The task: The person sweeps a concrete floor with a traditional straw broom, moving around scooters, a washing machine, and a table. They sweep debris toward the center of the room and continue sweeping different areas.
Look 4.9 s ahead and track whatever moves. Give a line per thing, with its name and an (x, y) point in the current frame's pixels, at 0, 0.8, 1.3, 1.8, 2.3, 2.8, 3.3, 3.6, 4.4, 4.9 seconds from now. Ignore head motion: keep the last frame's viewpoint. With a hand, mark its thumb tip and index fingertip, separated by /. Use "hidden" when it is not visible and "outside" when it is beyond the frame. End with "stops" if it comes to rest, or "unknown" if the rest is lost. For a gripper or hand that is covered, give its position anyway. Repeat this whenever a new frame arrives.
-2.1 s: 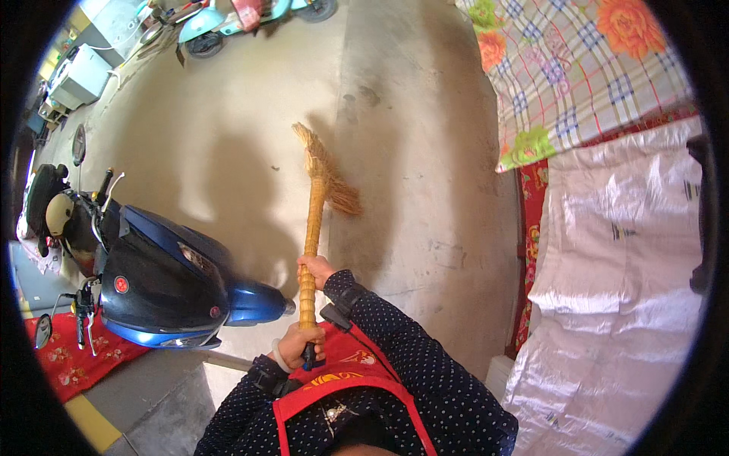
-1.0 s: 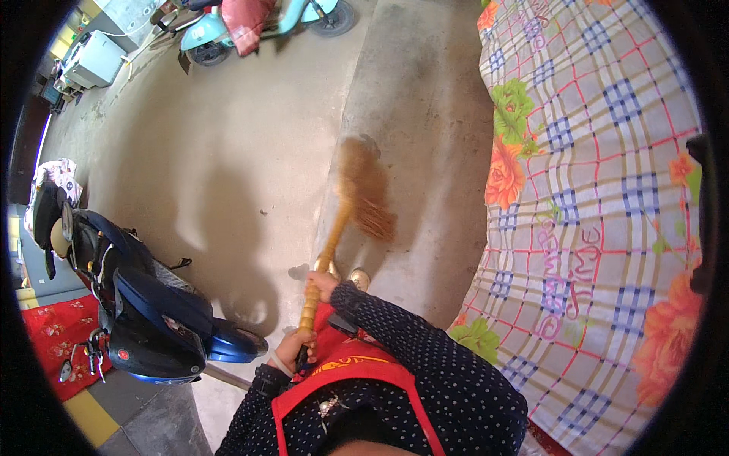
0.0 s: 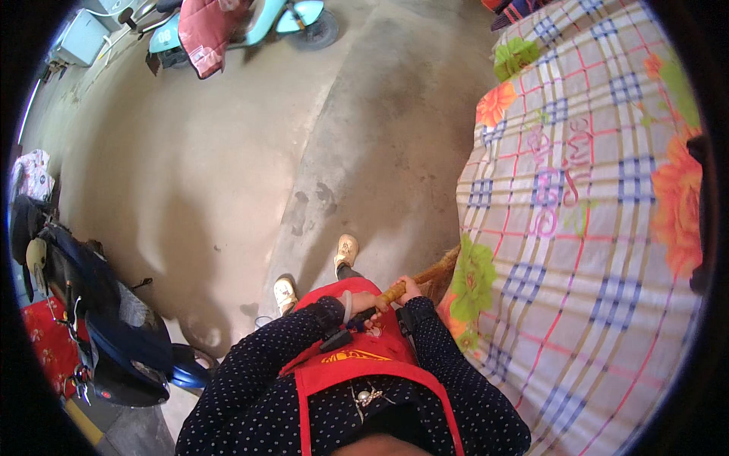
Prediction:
straw broom with yellow handle: (419, 278) (300, 107) (430, 122) (377, 42) outside outside outside outside outside outside
left hand: (384, 307)/(379, 311) (312, 233)/(308, 234) (399, 126)/(393, 129) (377, 60)/(375, 64) outside outside outside outside outside outside
right hand: (398, 274)/(397, 277) (281, 166)/(283, 169) (405, 139)/(404, 142) (344, 83)/(344, 85) (376, 8)/(375, 11) outside outside outside outside outside

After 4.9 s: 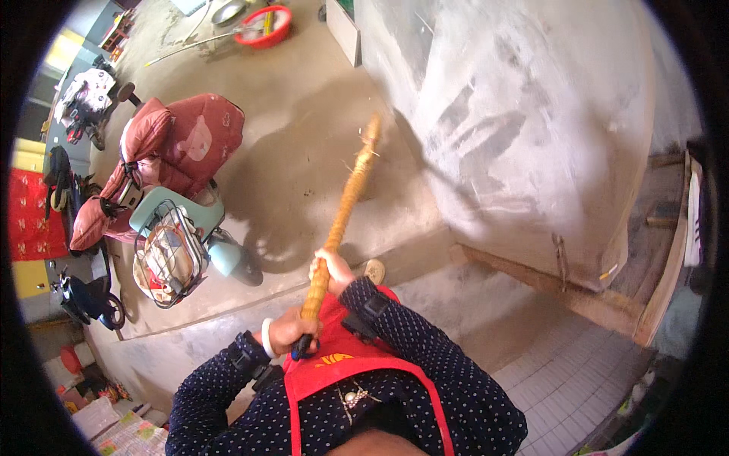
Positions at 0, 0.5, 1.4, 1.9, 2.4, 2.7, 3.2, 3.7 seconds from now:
straw broom with yellow handle: (347, 203) (320, 166) (285, 87) (255, 108) (282, 223) (269, 193) (273, 204) (258, 166)
left hand: (318, 328)/(317, 328) (291, 235)/(291, 240) (291, 117)/(293, 121) (314, 130)/(312, 141) (362, 147)/(367, 158) (301, 125)/(304, 129) (286, 108)/(293, 115) (309, 79)/(314, 92)
right hand: (318, 252)/(319, 255) (297, 202)/(298, 205) (285, 124)/(288, 126) (276, 145)/(282, 145) (334, 235)/(340, 232) (303, 197)/(308, 195) (308, 194)/(311, 191) (295, 150)/(296, 147)

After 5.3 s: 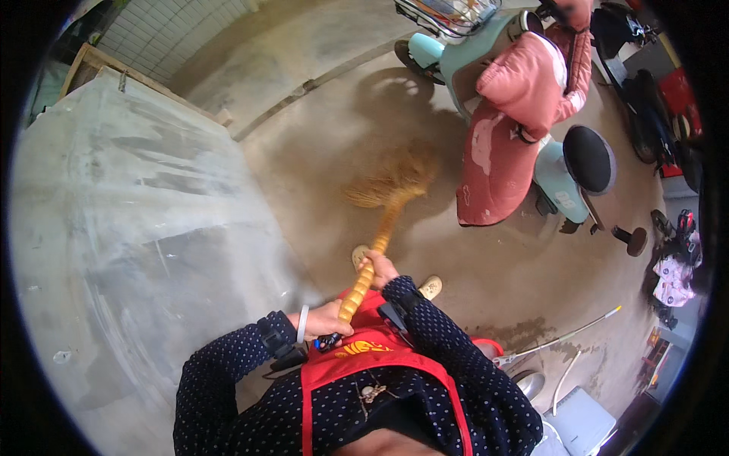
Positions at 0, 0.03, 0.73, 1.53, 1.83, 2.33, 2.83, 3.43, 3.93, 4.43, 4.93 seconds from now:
straw broom with yellow handle: (387, 226) (399, 233) (331, 229) (521, 272) (503, 248) (507, 261) (495, 261) (579, 282) (568, 297) (560, 277) (583, 279)
left hand: (355, 332)/(358, 314) (361, 335)/(364, 317) (345, 358)/(337, 343) (462, 346)/(461, 333) (433, 369)/(434, 351) (458, 356)/(456, 343) (470, 363)/(461, 352) (557, 307)/(550, 309) (590, 227)/(569, 234) (593, 234)/(584, 234) (587, 232)/(579, 232)
right hand: (365, 251)/(366, 254) (375, 254)/(375, 257) (312, 269)/(311, 273) (476, 280)/(474, 281) (449, 278)/(446, 278) (460, 275)/(457, 277) (438, 264)/(434, 266) (551, 266)/(548, 266) (551, 245)/(545, 245) (546, 241)/(544, 239) (580, 237)/(577, 237)

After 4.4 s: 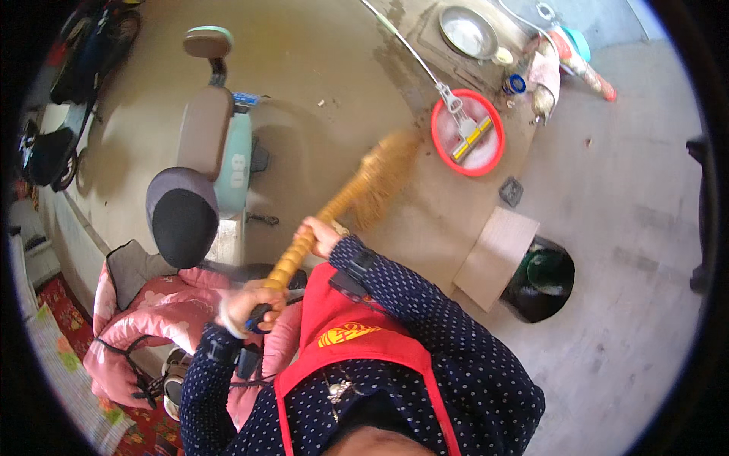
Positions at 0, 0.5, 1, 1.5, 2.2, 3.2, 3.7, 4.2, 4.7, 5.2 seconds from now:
straw broom with yellow handle: (338, 204) (318, 145) (327, 111) (349, 216) (414, 279) (330, 28) outside outside outside outside
left hand: (280, 295)/(288, 294) (289, 314)/(291, 301) (317, 247)/(312, 245) (197, 333)/(207, 322) (355, 308)/(342, 312) (301, 46)/(298, 56) (324, 24)/(316, 36) outside outside outside
right hand: (304, 218)/(305, 222) (273, 200)/(275, 202) (279, 155)/(279, 161) (257, 234)/(257, 233) (373, 259)/(365, 259) (300, 64)/(302, 68) (276, 33)/(282, 36) (291, 45)/(295, 46) outside (270, 10)/(277, 7)

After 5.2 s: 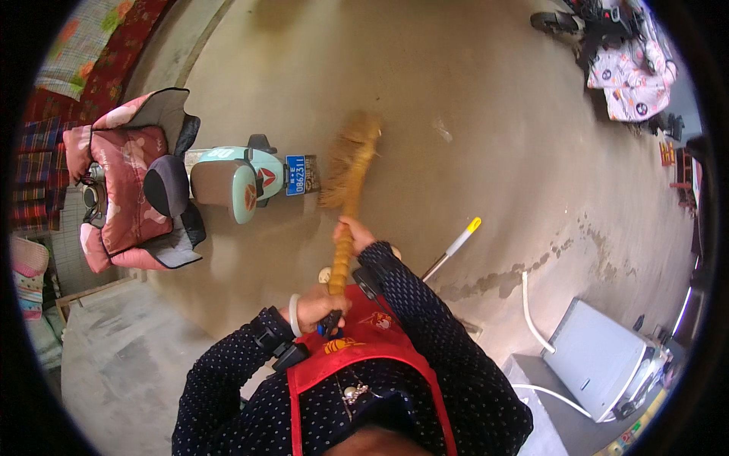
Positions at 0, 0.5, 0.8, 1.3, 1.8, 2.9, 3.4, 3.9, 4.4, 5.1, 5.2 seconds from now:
straw broom with yellow handle: (352, 196) (360, 141) (269, 101) (314, 71) (388, 7) (156, 73) (181, 23) (143, 25) (139, 89) (168, 36) (173, 26)
left hand: (348, 304)/(345, 305) (298, 284)/(304, 271) (273, 204)/(269, 203) (344, 107)/(344, 115) (367, 24)/(366, 30) (169, 61)/(171, 61) (199, 12)/(200, 14) (142, 28)/(147, 28) (152, 69)/(154, 69) (187, 22)/(188, 25) (187, 17)/(189, 21)
right hand: (339, 217)/(341, 226) (340, 176)/(341, 183) (273, 136)/(275, 142) (321, 104)/(326, 108) (388, 39)/(388, 44) outside outside outside outside outside outside

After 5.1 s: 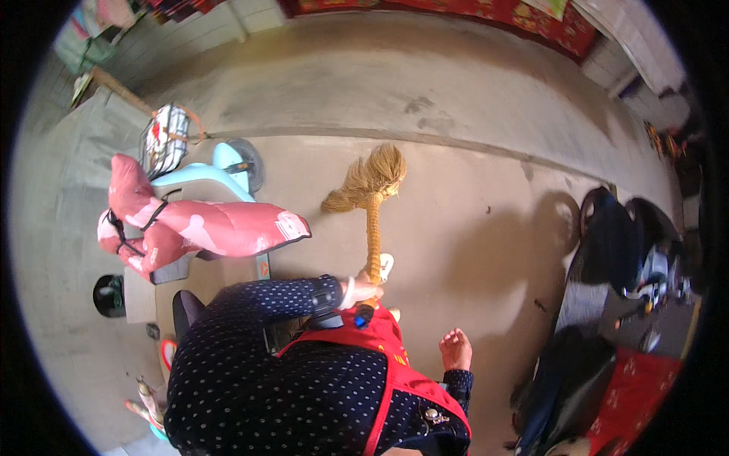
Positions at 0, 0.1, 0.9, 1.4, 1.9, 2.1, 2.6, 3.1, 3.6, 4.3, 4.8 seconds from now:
straw broom with yellow handle: (374, 225) (387, 241) (434, 231) (461, 190) (498, 211) (509, 173) (539, 237) (569, 212) (585, 181) (571, 306) (523, 376)
left hand: (382, 294)/(383, 282) (381, 311)/(382, 300) (345, 301)/(352, 290) (413, 219)/(415, 213) (431, 204)/(434, 208) (445, 189)/(451, 186) (508, 243)/(503, 242) (532, 185)/(529, 188) (574, 194)/(571, 193) (568, 252)/(562, 262) (515, 360)/(510, 359)
right hand: (459, 330)/(457, 331) (456, 337)/(453, 337) (387, 230)/(384, 232) (430, 196)/(426, 197) (463, 205)/(459, 208) (472, 172)/(468, 176) (509, 234)/(505, 235) (535, 194)/(531, 196) (566, 182)/(562, 184) (556, 277)/(553, 276) (511, 352)/(508, 351)

